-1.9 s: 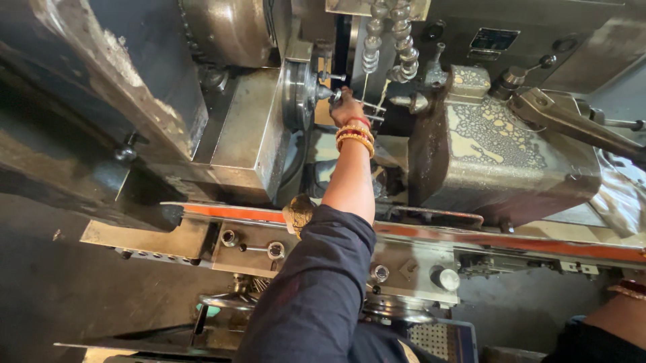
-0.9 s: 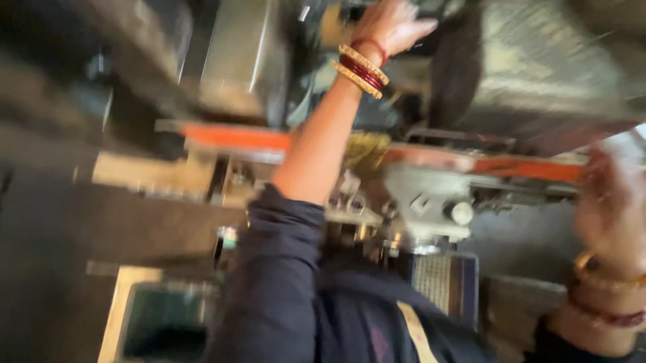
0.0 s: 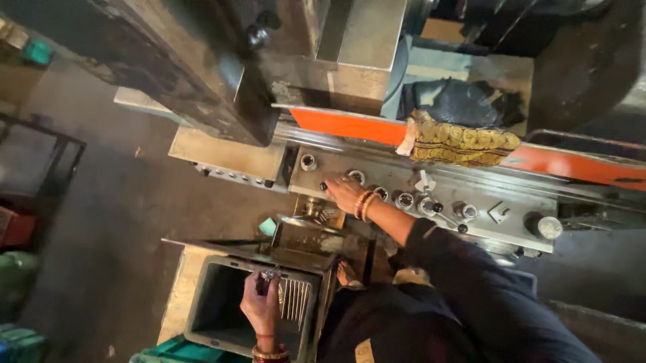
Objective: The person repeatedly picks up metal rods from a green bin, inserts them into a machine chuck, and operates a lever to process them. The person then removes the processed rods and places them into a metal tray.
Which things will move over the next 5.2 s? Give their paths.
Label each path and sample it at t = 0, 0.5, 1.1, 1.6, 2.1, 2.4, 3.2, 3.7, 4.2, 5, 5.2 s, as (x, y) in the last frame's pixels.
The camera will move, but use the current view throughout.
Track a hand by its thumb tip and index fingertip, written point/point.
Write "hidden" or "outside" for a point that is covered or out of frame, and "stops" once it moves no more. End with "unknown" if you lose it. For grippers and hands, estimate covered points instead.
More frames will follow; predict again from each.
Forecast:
steel rod: (266, 283) (303, 270) (257, 304) (240, 341) stops
steel rod: hidden hidden hidden hidden hidden outside (180, 355) (305, 227) (328, 227) (343, 197) (336, 203)
metal drive collar: (268, 275) (324, 232) (307, 231) (349, 199) (361, 187) (364, 187) (359, 203) (330, 188) (328, 194) (340, 186) (332, 193)
left hand: (277, 277)/(266, 273) (330, 227)/(318, 221) (314, 237)/(298, 225) (277, 299)/(271, 292) (248, 317)/(248, 306) outside (185, 362)/(177, 360) (310, 219)/(304, 204) (329, 210)/(324, 191) (345, 188)/(343, 180) (339, 192)/(333, 184)
right hand: (333, 197)/(326, 186) (343, 211)/(339, 212) (331, 216)/(329, 221) (360, 197)/(362, 197) (372, 188)/(377, 192) (374, 187)/(378, 190) (362, 193)/(364, 198) (345, 190)/(345, 201) (347, 195)/(345, 205) (361, 181)/(363, 178) (361, 176)/(360, 175)

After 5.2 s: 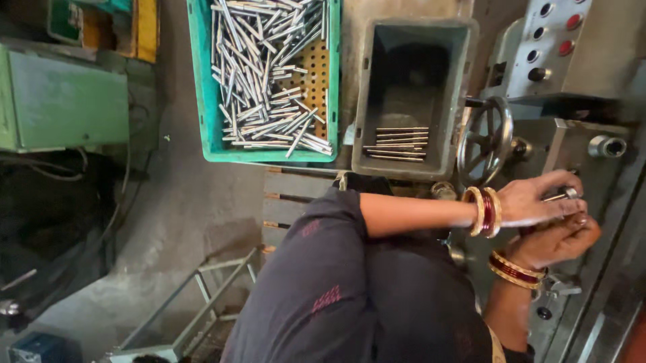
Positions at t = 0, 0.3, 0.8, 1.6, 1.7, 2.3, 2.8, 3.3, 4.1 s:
steel rod: (551, 198) (531, 211) (515, 214) (507, 208) (510, 222) (542, 286) (546, 303) outside hidden
metal drive collar: (570, 193) (563, 213) (534, 253) (511, 210) (513, 224) (542, 287) (546, 304) outside outside
left hand: (581, 205)/(580, 192) (551, 218)/(570, 198) (532, 254)/(536, 239) (534, 220)/(513, 205) (533, 240)/(515, 224) (563, 305)/(547, 283) (564, 325)/(552, 301) outside outside
right hand: (586, 221)/(578, 215) (569, 211)/(540, 204) (525, 237)/(499, 238) (549, 286)/(543, 279) (557, 308)/(550, 299) outside outside outside outside

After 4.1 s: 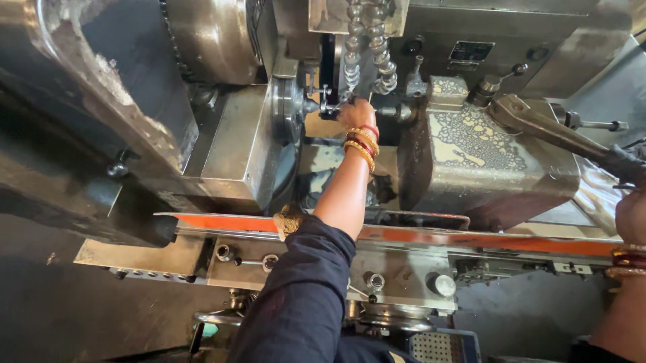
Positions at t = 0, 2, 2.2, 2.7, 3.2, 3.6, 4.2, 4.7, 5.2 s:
steel rod: (355, 109) (370, 114) (361, 100) (360, 122) (353, 130) (357, 130) (355, 121) (279, 233) outside
steel rod: hidden (343, 102) (334, 91) (340, 114) (350, 115) (353, 114) (355, 105) (342, 110) hidden
metal drive collar: (348, 98) (347, 96) (334, 86) (336, 110) (327, 108) (328, 109) (325, 104) (315, 112) hidden
metal drive collar: (325, 107) (327, 110) hidden hidden hidden hidden hidden hidden outside
long tailstock lever: (565, 138) (561, 133) (557, 125) (559, 128) (561, 130) (562, 132) (573, 132) (541, 127) hidden
left hand: (356, 99)/(353, 105) (354, 88)/(355, 93) (341, 83)/(346, 90) (340, 102)/(347, 115) (333, 99)/(339, 104) (334, 100)/(341, 105) (331, 95)/(339, 99) (384, 157)/(363, 148) outside
right hand: (619, 173)/(619, 170) (604, 180)/(604, 173) (606, 183)/(606, 175) unknown

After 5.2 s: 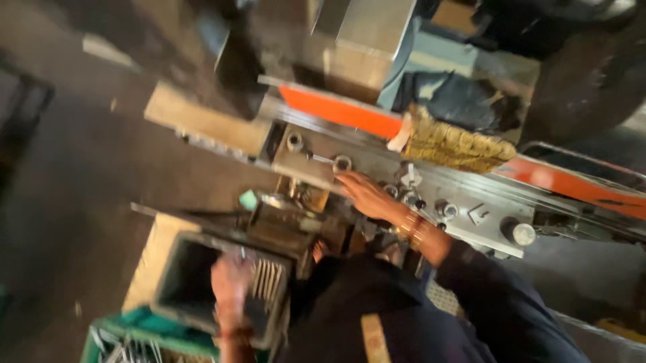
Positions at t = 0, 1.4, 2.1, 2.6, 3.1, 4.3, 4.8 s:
steel rod: (237, 264) (127, 333) (179, 303) (207, 281) (206, 294) (203, 299) (203, 299)
metal drive collar: (240, 254) (253, 257) (263, 177) (295, 187) (306, 183) (304, 177) (298, 175)
left hand: (253, 250)/(240, 256) (242, 253)/(235, 245) (228, 268)/(225, 260) (259, 263)/(260, 262) (253, 270)/(254, 266) (261, 270)/(266, 264) (260, 269)/(261, 270)
right hand: (344, 188)/(337, 175) (250, 240)/(250, 246) (278, 177)/(279, 177) (307, 184)/(307, 184) (316, 175)/(317, 175) stops

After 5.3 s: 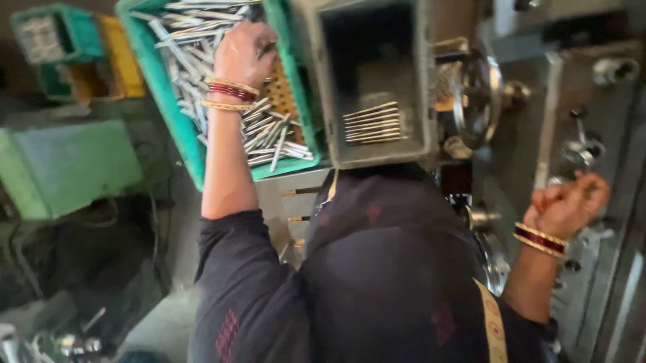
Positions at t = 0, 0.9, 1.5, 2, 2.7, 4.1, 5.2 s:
steel rod: (260, 47) (301, 69) (554, 155) (588, 189) (565, 275) hidden outside
metal drive collar: (584, 156) (528, 123) (577, 151) (606, 189) (539, 257) hidden outside
left hand: (273, 60)/(277, 50) (304, 73)/(305, 74) (563, 164)/(592, 130) (589, 194)/(597, 183) (574, 279)/(566, 266) outside outside
right hand: (591, 178)/(581, 179) (535, 141)/(523, 145) (558, 159)/(545, 160) (571, 190)/(558, 189) (530, 237)/(502, 248) outside outside

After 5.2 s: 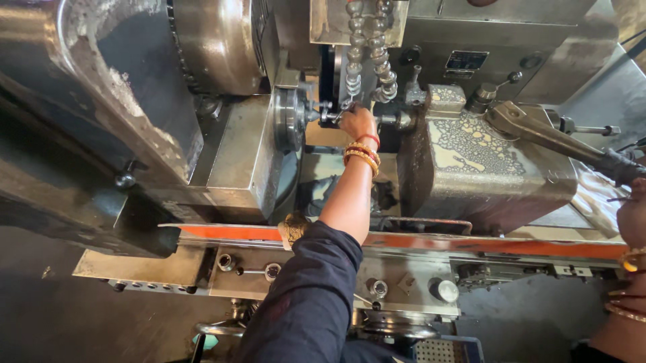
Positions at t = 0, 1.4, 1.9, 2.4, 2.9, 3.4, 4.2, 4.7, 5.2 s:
steel rod: (359, 117) (370, 135) (357, 145) (366, 132) (362, 127) (296, 220) outside outside (185, 343)
steel rod: (346, 110) (344, 121) (349, 130) (359, 119) (360, 115) (359, 117) hidden hidden hidden
metal drive collar: (326, 114) hidden hidden hidden hidden hidden outside (170, 355) (192, 331)
metal drive collar: (348, 105) (338, 114) (328, 121) (331, 117) (330, 114) (330, 117) hidden hidden hidden
small control lever with black knob: (252, 271) (252, 271) (252, 271) (252, 271) (252, 271) (252, 271) (244, 261) (250, 260) (250, 260)
left hand: (356, 102)/(357, 110) (347, 105)/(351, 114) (338, 114)/(343, 126) (336, 108)/(343, 111) (332, 106)/(344, 106) (387, 131)/(373, 130) outside (185, 352)/(173, 347) (205, 328)/(196, 318)

